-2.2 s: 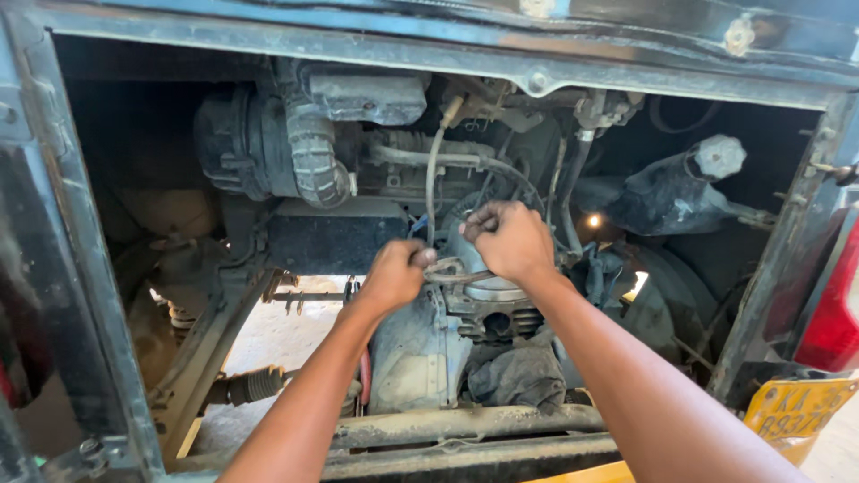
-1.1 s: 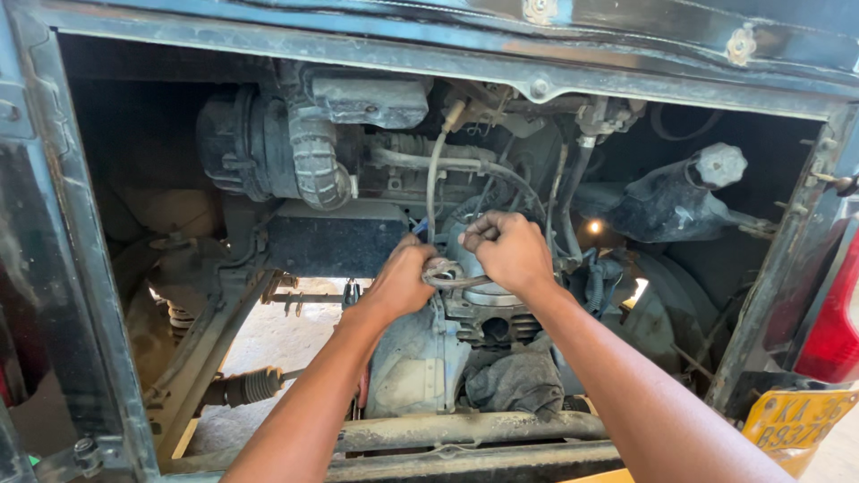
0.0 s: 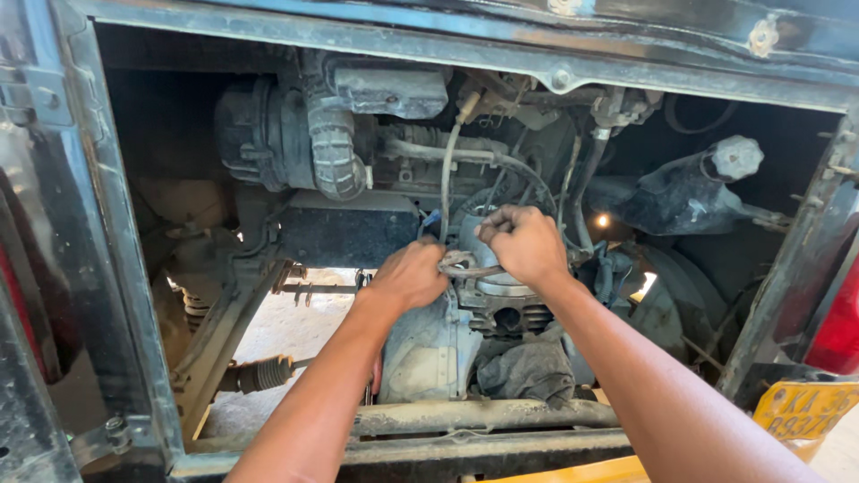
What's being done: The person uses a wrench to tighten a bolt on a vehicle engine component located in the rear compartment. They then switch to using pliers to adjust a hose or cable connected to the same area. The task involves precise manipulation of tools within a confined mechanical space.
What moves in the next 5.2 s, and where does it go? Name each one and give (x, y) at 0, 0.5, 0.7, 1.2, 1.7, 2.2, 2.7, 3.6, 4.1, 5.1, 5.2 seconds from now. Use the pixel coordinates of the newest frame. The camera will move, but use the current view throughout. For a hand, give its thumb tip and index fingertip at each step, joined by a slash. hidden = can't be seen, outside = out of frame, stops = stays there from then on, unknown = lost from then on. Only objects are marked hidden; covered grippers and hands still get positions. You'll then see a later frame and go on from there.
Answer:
silver L-shaped hex key: hidden hidden hidden hidden hidden hidden hidden (395, 229) (457, 243) (465, 239) (463, 240)
left hand: (440, 273)/(442, 263) (445, 274)/(451, 264) (441, 275)/(449, 267) (439, 272)/(440, 271) (431, 294)/(432, 291) (429, 293)/(432, 289) (475, 282)/(477, 306) (411, 249)/(408, 257) (455, 271)/(460, 270) (453, 280)/(463, 272) (455, 281)/(463, 273)
right hand: (481, 230)/(487, 227) (482, 232)/(489, 228) (482, 234)/(488, 231) (487, 229)/(492, 227) (482, 238)/(485, 236) (488, 236)/(489, 235) (492, 238)/(488, 236) (489, 234)/(491, 236) (487, 238)/(488, 237) (458, 223)/(477, 239) (456, 227)/(479, 243)

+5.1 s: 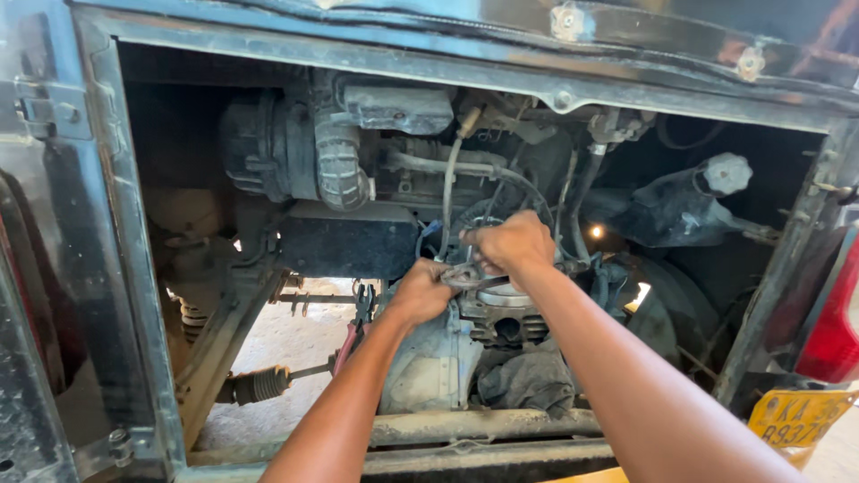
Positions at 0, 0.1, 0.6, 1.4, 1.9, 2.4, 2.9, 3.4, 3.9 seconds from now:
right hand: (463, 234)/(481, 250) (461, 238)/(483, 254) (467, 252)/(453, 240) (478, 238)/(465, 229) (464, 226)/(474, 237) (458, 235)/(498, 243) (469, 252)/(467, 238) (462, 254)/(454, 239) (471, 253)/(464, 242)

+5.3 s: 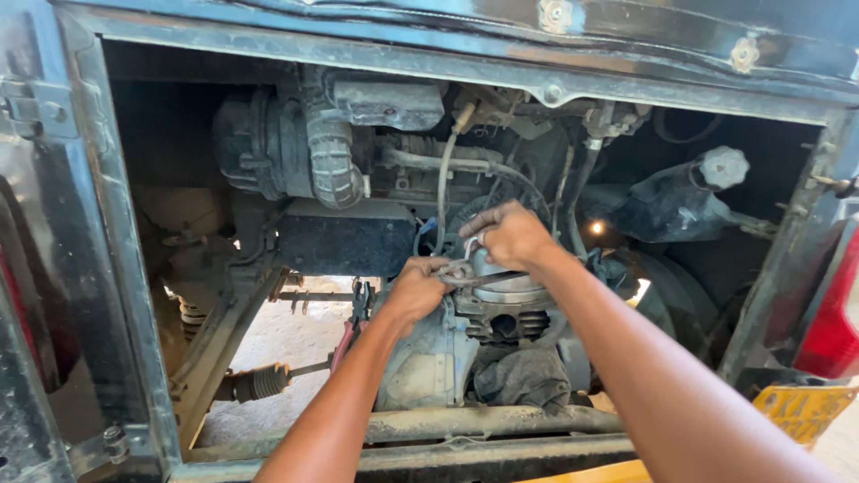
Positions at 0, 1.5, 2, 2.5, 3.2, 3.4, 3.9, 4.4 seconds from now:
right hand: (483, 239)/(464, 235) (473, 240)/(455, 230) (482, 243)/(467, 242) (479, 238)/(469, 239) (458, 234)/(470, 221) (457, 239)/(467, 227) (457, 241)/(467, 234) (477, 237)/(459, 236)

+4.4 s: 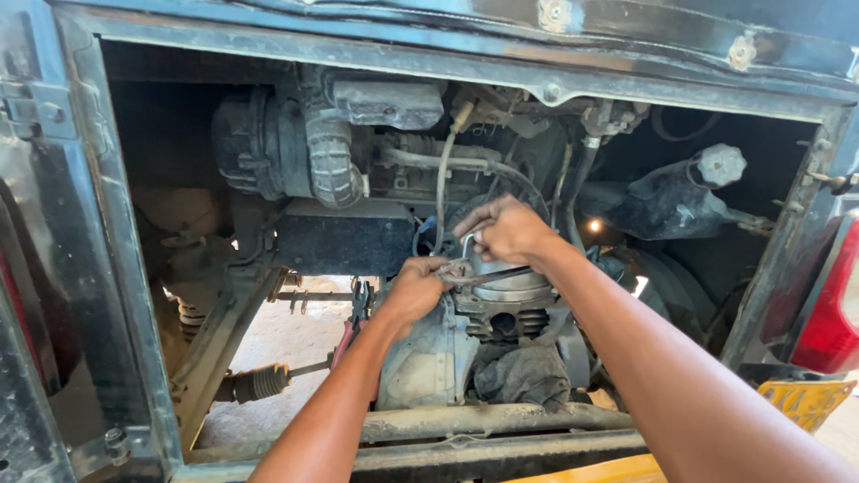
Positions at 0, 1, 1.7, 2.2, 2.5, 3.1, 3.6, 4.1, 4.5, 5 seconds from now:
right hand: (476, 237)/(458, 236) (474, 236)/(462, 232) (461, 237)/(484, 223) (473, 247)/(460, 240) (471, 225)/(473, 220) (461, 235)/(464, 217) (471, 246)/(459, 239) (461, 221)/(463, 215) (461, 233)/(467, 222) (461, 239)/(456, 234)

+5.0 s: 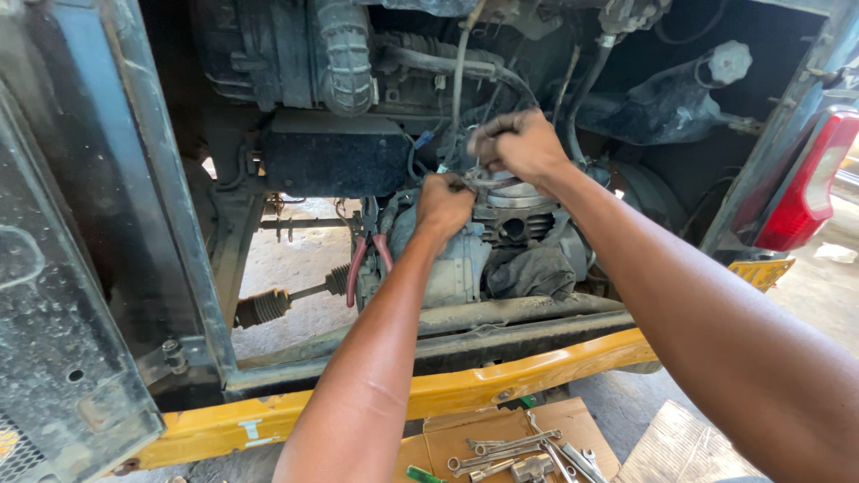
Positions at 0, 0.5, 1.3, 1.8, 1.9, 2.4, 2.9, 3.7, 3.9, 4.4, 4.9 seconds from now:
silver L-shaped hex key: (478, 160) (475, 148) (482, 140) (484, 154) (484, 153) (481, 152) (493, 141) (516, 119) (516, 121) (534, 115) hidden
red-handled pliers: (369, 240) (369, 240) (369, 240) (369, 240) (369, 240) (369, 240) (369, 240) (367, 246) (367, 252) (368, 242) (411, 160)
left hand: (472, 189)/(469, 188) (473, 191)/(469, 192) (474, 197)/(473, 194) (469, 198)/(468, 190) (472, 199)/(470, 193) (473, 201)/(471, 193) (450, 159)/(453, 167) (390, 221)/(357, 240) (386, 231)/(360, 241) (386, 211)/(363, 226) (414, 106)/(419, 143)
right hand: (482, 149)/(476, 143) (470, 128)/(478, 139) (481, 150)/(482, 145) (491, 136)/(483, 129) (486, 136)/(481, 124) (476, 131)/(470, 126) (499, 107)/(492, 111) (494, 121)/(496, 117) (493, 121)/(497, 117) (513, 122)/(514, 111) (515, 132)/(507, 163)

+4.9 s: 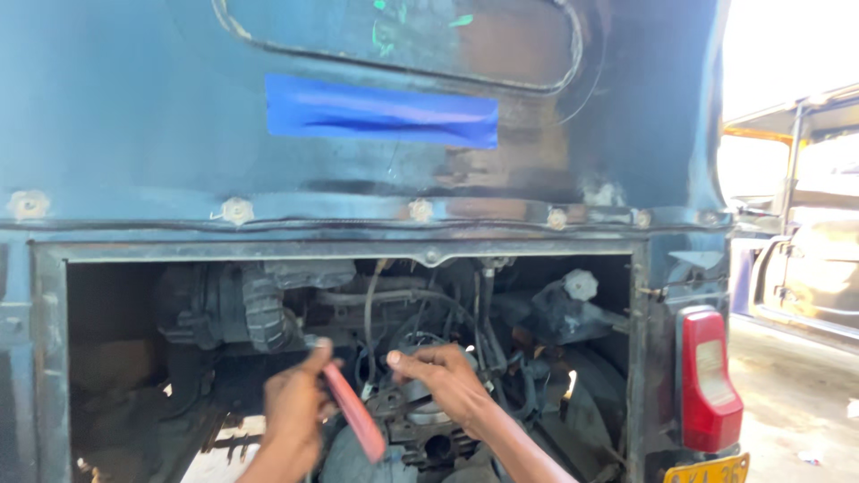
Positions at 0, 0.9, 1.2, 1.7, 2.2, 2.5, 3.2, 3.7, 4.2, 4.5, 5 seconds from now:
silver L-shaped hex key: hidden hidden hidden hidden hidden (536, 332) (528, 317) (523, 306) hidden hidden hidden
red-handled pliers: (333, 378) (512, 344) (524, 346) (519, 336) (461, 305) (511, 323) (509, 310) (507, 308) (512, 314) (481, 321) (430, 302)
left hand: (322, 342)/(332, 368) (492, 283)/(479, 273) (488, 283)/(485, 269) (491, 280)/(490, 270) (441, 319)/(420, 331) (446, 343)/(426, 354) (443, 347)/(426, 359) (448, 356)/(431, 369) (444, 355)/(431, 366) (406, 325)/(396, 344) (365, 322)/(363, 336)
right hand: (395, 360)/(400, 382) (500, 386)/(493, 373) (519, 390)/(510, 378) (519, 387)/(506, 367) (462, 327)/(463, 329) (501, 366)/(524, 320) (507, 345)/(525, 313) (471, 338)/(505, 322) (514, 346)/(519, 341) (477, 326)/(467, 336) (426, 318)/(425, 282)

